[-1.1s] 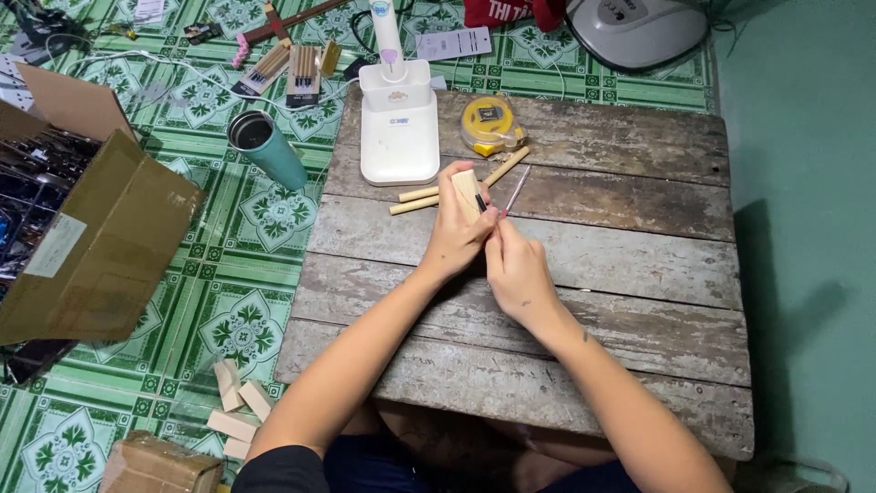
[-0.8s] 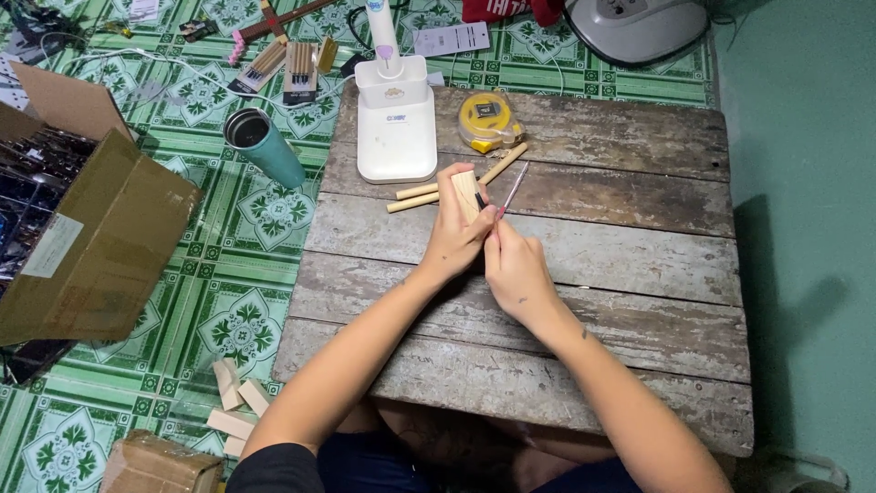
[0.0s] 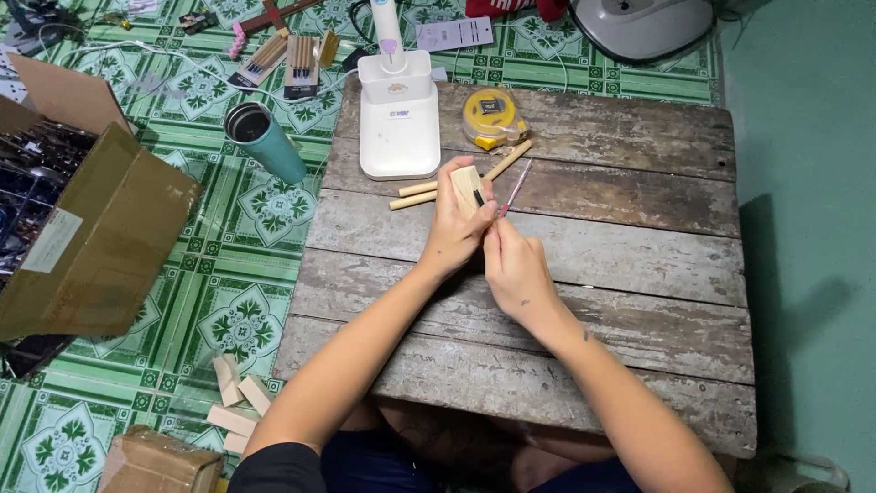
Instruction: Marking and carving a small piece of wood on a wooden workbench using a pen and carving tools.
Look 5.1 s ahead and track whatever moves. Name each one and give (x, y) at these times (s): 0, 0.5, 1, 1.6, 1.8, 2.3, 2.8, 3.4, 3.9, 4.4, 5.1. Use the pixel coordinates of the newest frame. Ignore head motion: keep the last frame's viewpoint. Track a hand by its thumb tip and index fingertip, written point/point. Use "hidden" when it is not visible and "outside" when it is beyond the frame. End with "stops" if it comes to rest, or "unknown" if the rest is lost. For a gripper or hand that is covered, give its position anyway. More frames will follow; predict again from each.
left hand: (495, 201)/(472, 160) (499, 203)/(490, 164) (502, 204)/(496, 178) (498, 194)/(494, 180) (501, 198)/(490, 168) (500, 205)/(487, 168) (501, 201)/(492, 179) (495, 190)/(488, 174) (493, 191)/(480, 167) (501, 198)/(493, 179) (500, 209)/(488, 178)
right hand: (491, 230)/(483, 242) (487, 233)/(487, 255) (493, 228)/(490, 252) (492, 217)/(490, 246) (487, 222)/(486, 250) (488, 228)/(485, 253) (492, 224)/(489, 251) (489, 222)/(481, 248) (491, 226)/(488, 260) (492, 222)/(494, 249) (486, 233)/(495, 268)

